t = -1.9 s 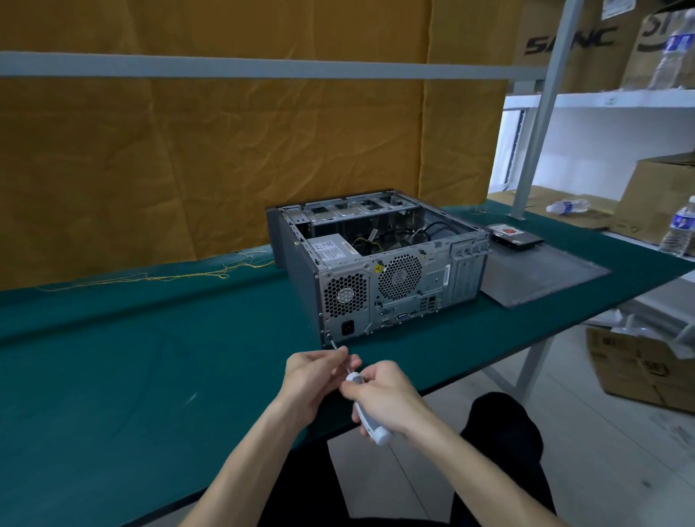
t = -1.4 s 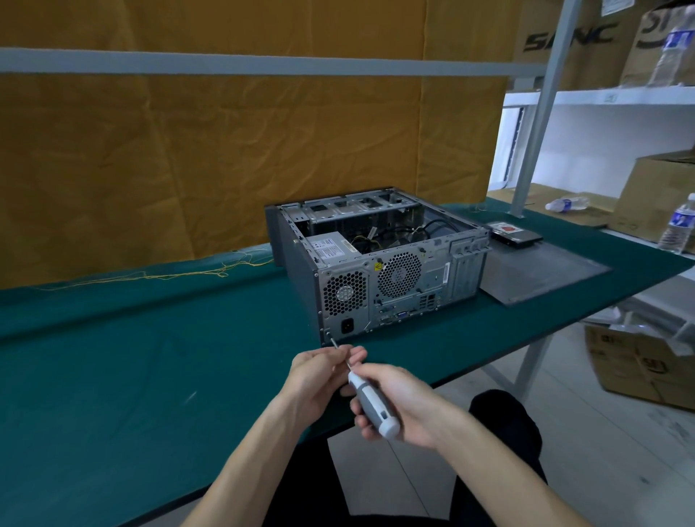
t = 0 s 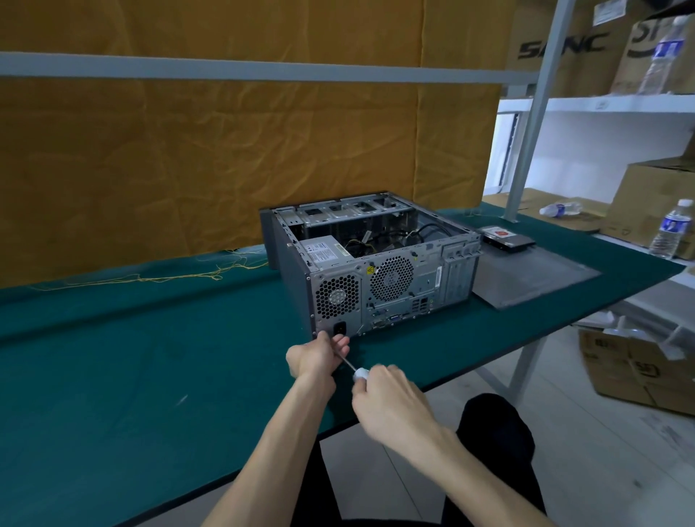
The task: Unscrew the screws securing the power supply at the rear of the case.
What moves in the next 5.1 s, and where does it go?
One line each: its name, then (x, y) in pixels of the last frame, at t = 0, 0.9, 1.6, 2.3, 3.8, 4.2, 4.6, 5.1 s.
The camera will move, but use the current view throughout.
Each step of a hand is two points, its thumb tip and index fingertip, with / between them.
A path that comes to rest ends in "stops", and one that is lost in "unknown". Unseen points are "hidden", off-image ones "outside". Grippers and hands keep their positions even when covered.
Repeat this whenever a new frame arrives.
grey and white screwdriver: (362, 375) (383, 386) (396, 372) (399, 367) stops
left hand: (326, 337)/(336, 342) (295, 358)/(296, 355) (356, 364)/(364, 352) (358, 359)/(372, 334) (373, 358)/(397, 334) (376, 357)/(394, 335) stops
right hand: (358, 375)/(363, 392) (379, 398)/(387, 388) (391, 381)/(399, 380) (391, 373)/(402, 376) (394, 366)/(414, 381) (393, 362)/(406, 376) (391, 371)/(404, 388) (394, 369)/(397, 368)

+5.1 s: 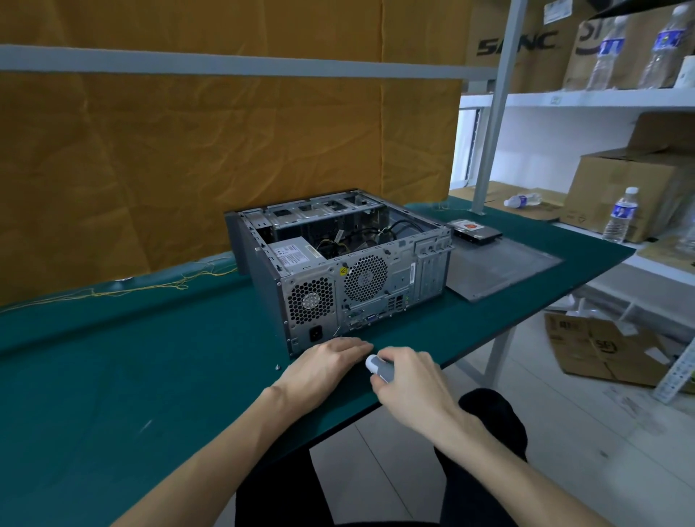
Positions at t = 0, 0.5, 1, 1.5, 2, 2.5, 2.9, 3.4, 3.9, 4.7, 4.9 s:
left hand: (354, 362)/(372, 339) (357, 363)/(371, 350) (359, 360)/(366, 355) (360, 355)/(369, 341) (359, 354)/(370, 341) (354, 361)/(368, 349) (347, 361)/(366, 344) (344, 357)/(358, 342) (326, 340)/(330, 338) (285, 366)/(286, 365) (276, 375)/(279, 376)
right hand: (374, 371)/(376, 369) (367, 368)/(372, 374) (369, 362)/(369, 382) (376, 376)/(388, 382) (372, 369)/(381, 366) (368, 367)/(379, 374) (370, 363)/(382, 373) (376, 359)/(397, 378) (388, 369)/(387, 356) (380, 383)/(370, 371) (365, 378)/(363, 371)

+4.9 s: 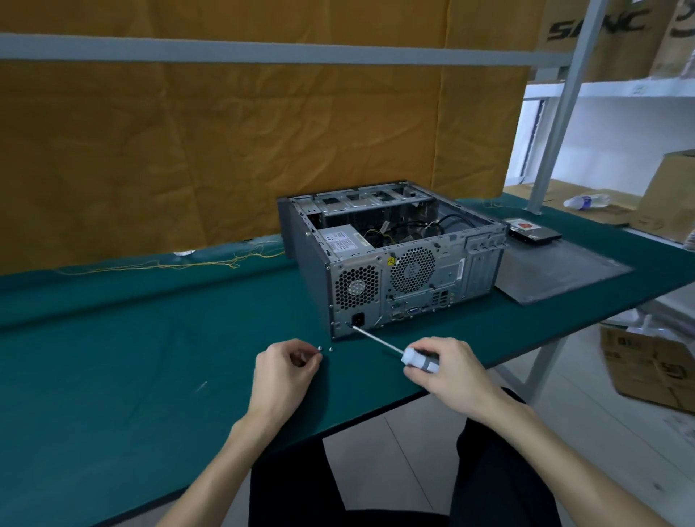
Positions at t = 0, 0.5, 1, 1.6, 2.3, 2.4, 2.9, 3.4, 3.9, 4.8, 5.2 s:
grey and white screwdriver: (410, 356) (388, 356) (389, 354) (389, 355) (370, 363) (366, 361) (358, 368) (361, 365) (361, 369) (366, 370) (367, 366)
left hand: (318, 356)/(321, 357) (319, 351)/(317, 341) (352, 326)/(355, 326) (352, 327)/(355, 326) (355, 318)/(366, 331) (351, 322)/(366, 326) (353, 326)/(369, 328) (353, 325)/(368, 327) (355, 328)/(367, 331) (353, 326)/(355, 330) (356, 325)/(361, 326)
right hand: (405, 369)/(404, 363) (383, 366)/(399, 378) (380, 362)/(396, 376) (381, 366)/(398, 380) (356, 342)/(350, 366) (360, 344)/(338, 372) (352, 353)/(335, 375) (352, 352)/(332, 379) (349, 368)/(344, 392) (352, 371)/(364, 376) (353, 372)/(358, 377)

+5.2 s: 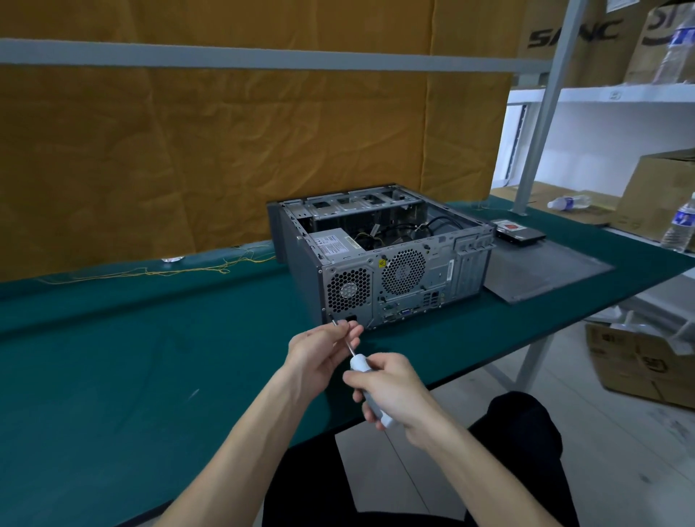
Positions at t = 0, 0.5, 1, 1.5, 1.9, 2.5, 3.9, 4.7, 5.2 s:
grey and white screwdriver: (361, 367) (370, 365) (385, 369) (393, 360) (403, 356) (408, 353) (396, 358) (406, 351) (406, 347)
small silver screw: (333, 321) (335, 317) (336, 325) (298, 357) stops
left hand: (349, 328)/(353, 328) (341, 309)/(344, 316) (337, 323)/(338, 322) (299, 352)/(300, 352) (296, 352)/(295, 350) (379, 319)/(385, 322) (377, 312)/(387, 311) (388, 314)/(397, 315) (387, 314)/(401, 318)
right hand: (347, 375)/(352, 379) (358, 375)/(361, 375) (381, 367)/(372, 368) (389, 362)/(381, 359) (399, 355)/(392, 352) (403, 352)/(397, 352) (387, 344)/(379, 373) (402, 339)/(389, 365) (405, 344)/(402, 366)

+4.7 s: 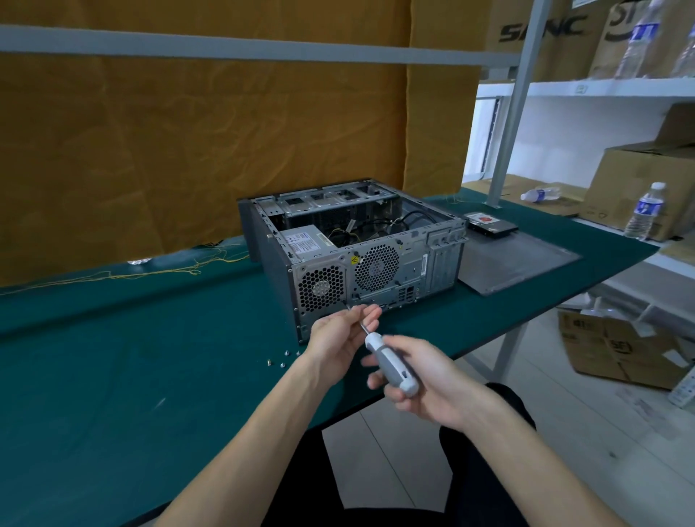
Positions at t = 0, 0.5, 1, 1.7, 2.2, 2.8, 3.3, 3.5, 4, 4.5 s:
grey and white screwdriver: (379, 349) (380, 344) (385, 338) (380, 345) (385, 344) (390, 339) (409, 338) (419, 340) (374, 329) (322, 341)
small silver screw: hidden hidden hidden hidden (350, 300) (350, 302) (352, 309) (355, 317) (282, 363) hidden
left hand: (362, 311)/(371, 312) (361, 311)/(375, 314) (364, 309)/(371, 315) (361, 315)/(371, 314) (353, 302)/(359, 304) (353, 298)/(361, 304) (353, 307)/(355, 305) (351, 313)/(354, 313) (283, 367)/(283, 362) (290, 368)/(282, 345)
right hand: (375, 336)/(363, 363) (379, 342)/(376, 363) (382, 346)/(385, 346) (377, 341)/(375, 362) (383, 350)/(393, 359) (385, 348)/(400, 336) (407, 347)/(408, 333) (419, 347)/(417, 334) (364, 339)/(379, 335) (314, 356)/(317, 348)

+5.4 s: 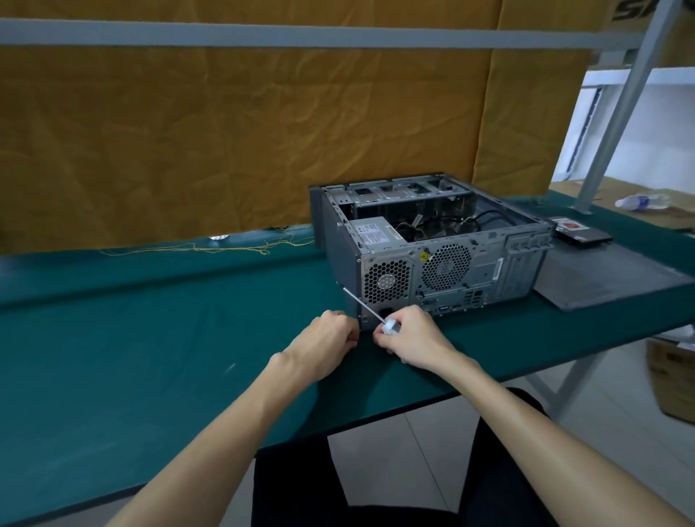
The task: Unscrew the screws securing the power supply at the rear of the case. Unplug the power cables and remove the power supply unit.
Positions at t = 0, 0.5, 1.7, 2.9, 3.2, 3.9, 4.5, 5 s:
grey and white screwdriver: (389, 326) (411, 328) (584, 164) (557, 236) (555, 238) (547, 235) hidden hidden
left hand: (351, 337)/(352, 340) (340, 327)/(342, 335) (531, 161)/(538, 165) (507, 224)/(505, 224) (509, 219)/(506, 222) (508, 186)/(511, 192) (393, 205)/(404, 195) (401, 215)/(408, 218)
right hand: (378, 337)/(379, 342) (397, 334)/(401, 344) (548, 151)/(552, 174) (549, 236)/(554, 240) (546, 239)/(554, 243) (540, 234)/(550, 229) (517, 214)/(497, 183) (444, 222)/(444, 226)

